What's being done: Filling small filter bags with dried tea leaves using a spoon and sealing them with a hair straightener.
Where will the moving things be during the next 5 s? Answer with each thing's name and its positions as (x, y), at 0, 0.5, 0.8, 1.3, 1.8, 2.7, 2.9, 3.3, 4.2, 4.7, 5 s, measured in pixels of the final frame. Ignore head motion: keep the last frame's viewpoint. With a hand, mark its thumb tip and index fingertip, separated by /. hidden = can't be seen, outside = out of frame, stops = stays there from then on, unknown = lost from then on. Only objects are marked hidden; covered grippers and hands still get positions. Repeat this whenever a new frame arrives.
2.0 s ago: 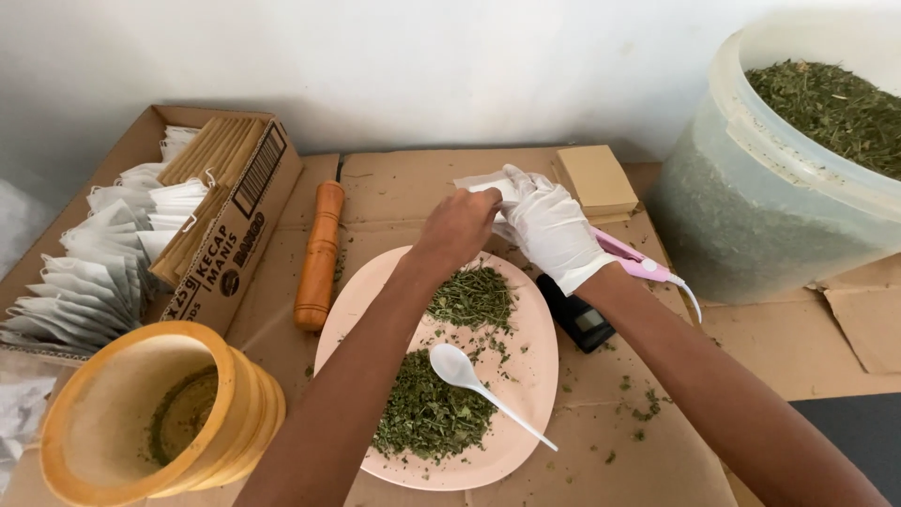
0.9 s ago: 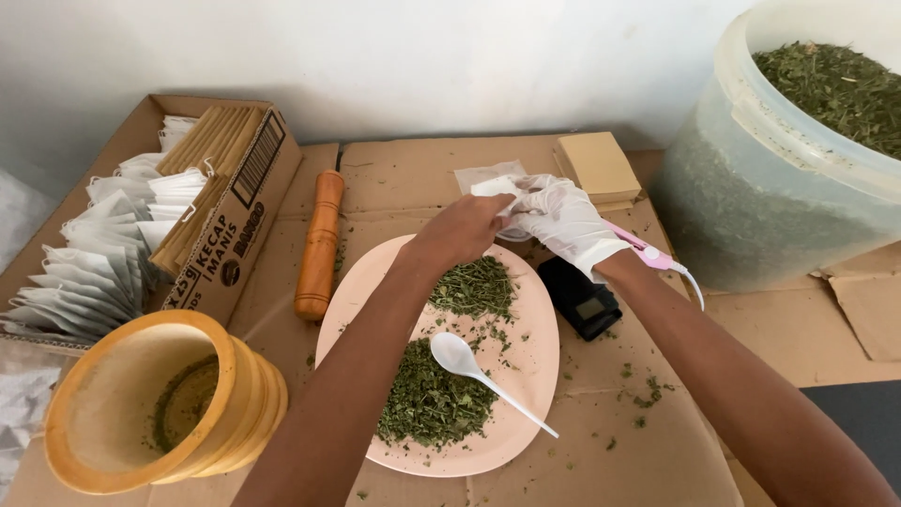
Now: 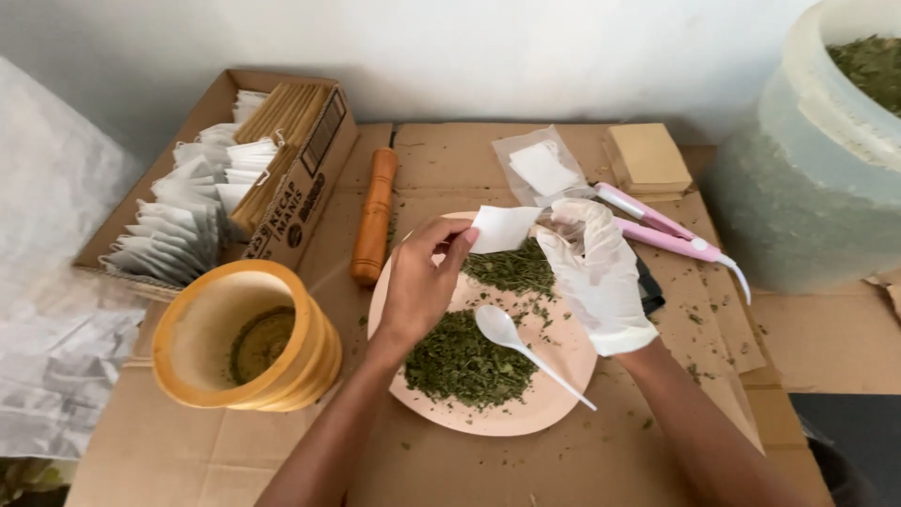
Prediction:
white filter bag: (503, 228) (501, 264) (486, 265) (486, 271) (477, 267) (476, 264) (472, 271) (482, 264) (496, 286) (483, 293) (491, 304)
left hand: (473, 234)/(480, 233) (486, 288)/(490, 281) (495, 304)/(502, 293) (499, 302)/(503, 294) (486, 295)/(487, 293) (483, 295)/(487, 297) (481, 298)/(486, 297) (490, 298)/(490, 295) (493, 297)/(495, 287) (498, 299)/(493, 272) (487, 293)/(500, 269)
right hand: (541, 231)/(548, 218) (514, 289)/(514, 279) (510, 301)/(506, 291) (503, 296)/(503, 296) (512, 298)/(507, 296) (492, 306)/(514, 251) (496, 314)/(477, 296) (520, 320)/(499, 291) (526, 288)/(520, 257) (528, 298)/(512, 289) (521, 306)/(506, 295)

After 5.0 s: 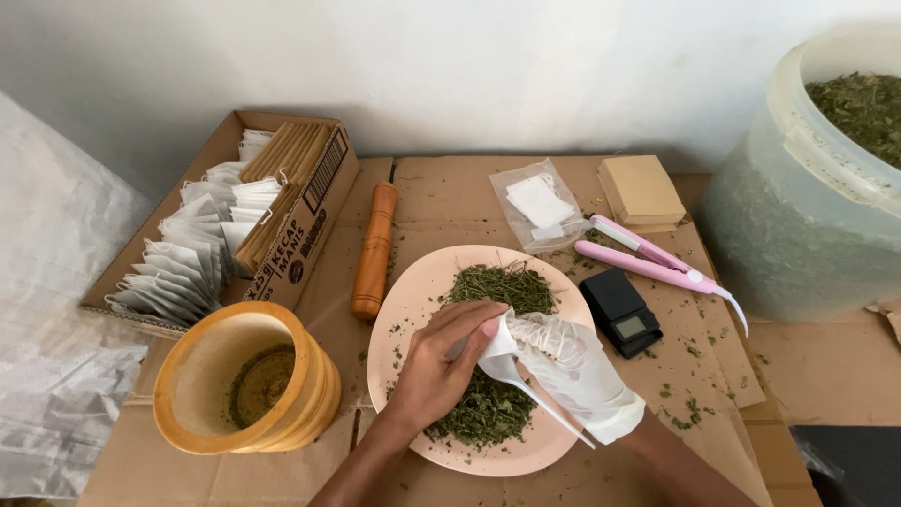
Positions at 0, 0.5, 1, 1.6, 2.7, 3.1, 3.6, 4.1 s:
white filter bag: (494, 337) (490, 343) (500, 352) (507, 359) (496, 334) (454, 303) (444, 322) (429, 342)
white plastic spoon: (527, 390) (527, 390) (527, 390) (527, 390) (527, 390) (520, 397) (519, 383) (506, 343)
left hand: (490, 331)/(503, 306) (493, 327)/(505, 315) (504, 337)/(516, 327) (510, 346)/(523, 333) (489, 329)/(507, 317) (452, 302)/(465, 290) (443, 314)/(454, 300) (425, 344)/(433, 319)
right hand: (524, 337)/(510, 325) (512, 352)/(498, 336) (503, 368)/(494, 341) (502, 370)/(494, 347) (499, 350)/(496, 336) (523, 426)/(542, 407) (533, 385)/(535, 372) (543, 350)/(517, 336)

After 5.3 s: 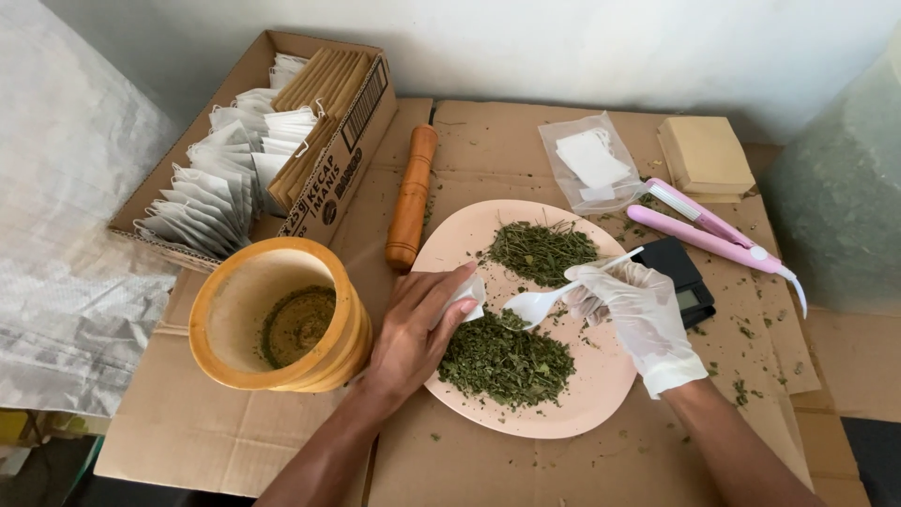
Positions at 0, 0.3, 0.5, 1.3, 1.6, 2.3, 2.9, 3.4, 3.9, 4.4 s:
white filter bag: (467, 297) (480, 300) (481, 302) (474, 294) (476, 294) (465, 285) (468, 289) (477, 301) (483, 310) (475, 298)
white plastic spoon: (565, 290) (576, 280) (572, 273) (504, 262) (500, 264) (540, 275) (573, 277) (576, 270) (554, 283) (536, 294)
left hand: (470, 303)/(474, 270) (485, 309)/(486, 278) (487, 313)/(487, 279) (491, 315)/(484, 265) (492, 319)/(487, 266) (474, 303)/(472, 256) (474, 305)/(472, 265) (483, 310)/(485, 277) (499, 336)/(496, 282) (487, 321)/(483, 273)
right hand: (579, 274)/(571, 282) (582, 266)/(589, 265) (578, 263)/(581, 267) (532, 234)/(529, 241) (530, 229)/(529, 235) (558, 265)/(550, 262) (587, 254)/(583, 263) (600, 254)/(589, 252) (566, 278)/(551, 273) (561, 302)/(548, 291)

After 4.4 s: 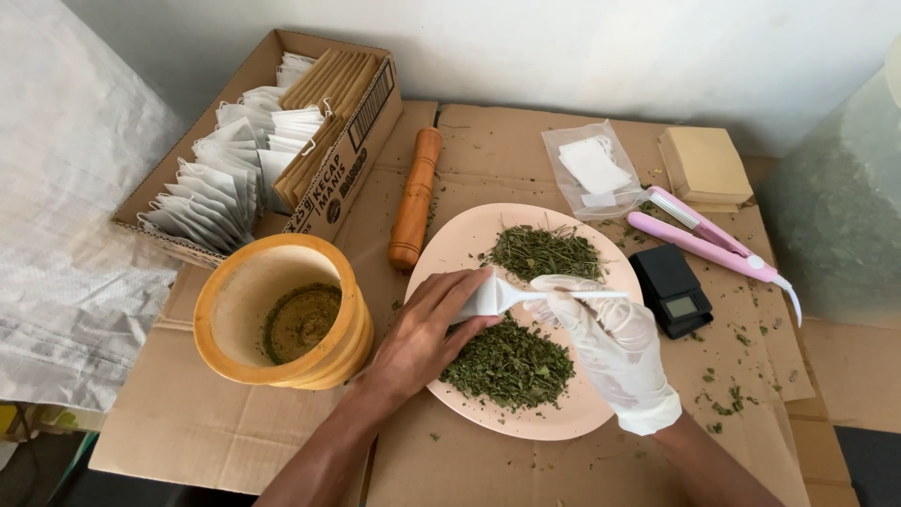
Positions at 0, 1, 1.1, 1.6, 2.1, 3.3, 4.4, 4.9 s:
white filter bag: (479, 299) (475, 293) (473, 290) (460, 283) (463, 287) (474, 294) (471, 294) (478, 300)
white plastic spoon: (545, 294) (551, 289) (554, 284) (537, 287) (553, 296) (527, 254) (565, 289) (589, 265)
left hand: (490, 322)/(487, 274) (491, 318)/(481, 262) (487, 313)/(480, 260) (475, 300)/(468, 252) (480, 305)/(469, 256) (487, 315)/(481, 269) (486, 315)/(481, 268) (491, 325)/(484, 276)
right hand: (564, 305)/(552, 293) (564, 297)/(550, 280) (572, 294)/(554, 281) (562, 276)/(543, 283) (564, 279)/(555, 293) (521, 255)/(511, 257) (584, 263)/(568, 276) (618, 246)/(603, 247)

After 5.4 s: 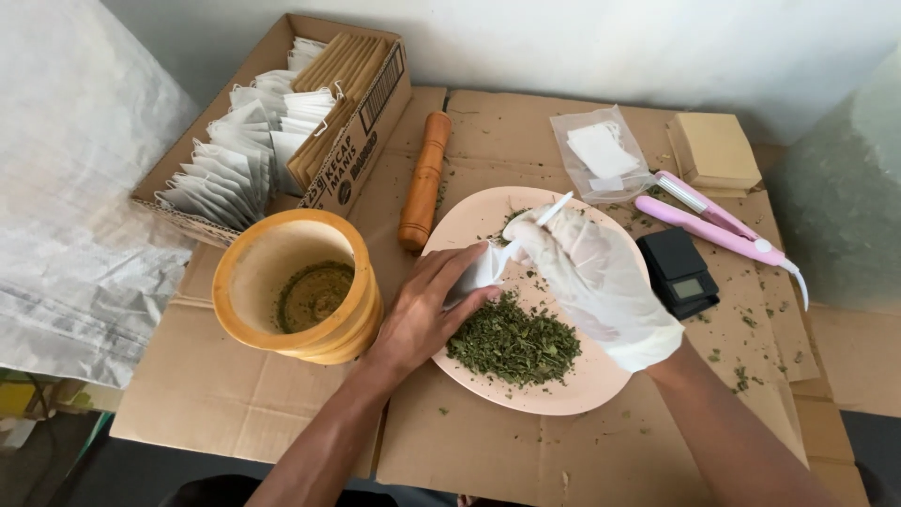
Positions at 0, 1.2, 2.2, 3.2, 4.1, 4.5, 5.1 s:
white filter bag: (477, 275) (474, 273) (474, 275) (479, 278) (479, 275) (478, 273) (552, 262)
white plastic spoon: (522, 239) (582, 322) (592, 285) (587, 242) (566, 244) (567, 307) (570, 325)
left hand: (492, 295)/(485, 247) (487, 292)/(480, 246) (493, 295)/(482, 250) (494, 299)/(485, 254) (495, 298)/(485, 252) (489, 292)/(486, 248) (569, 291)/(566, 226)
right hand: (536, 219)/(524, 225) (599, 349)/(597, 326) (626, 259)/(610, 257) (626, 220)/(610, 224) (590, 237)/(581, 230) (605, 323)/(598, 298) (569, 263)/(563, 244)

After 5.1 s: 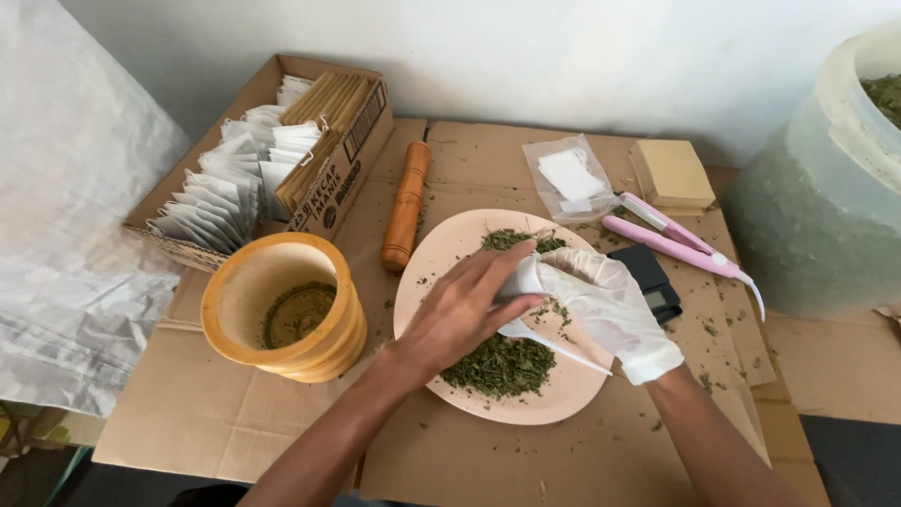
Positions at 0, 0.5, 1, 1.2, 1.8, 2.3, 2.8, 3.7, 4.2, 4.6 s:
white filter bag: (521, 279) (512, 304) (511, 287) (519, 284) (515, 289) (513, 292) (520, 293) (514, 277) stops
left hand: (537, 305)/(531, 245) (504, 296)/(517, 273) (493, 280)/(498, 273) (503, 288)/(499, 286) (496, 281)/(497, 280) (498, 283)/(497, 286) (499, 291)/(502, 293) (492, 277)/(488, 286) (500, 289)/(498, 287) (495, 290)/(497, 289)
right hand: (537, 279)/(532, 263) (518, 285)/(518, 263) (512, 290)/(515, 270) (508, 293)/(511, 275) (494, 299)/(501, 285) (487, 309)/(494, 294) (505, 316)/(511, 301) stops

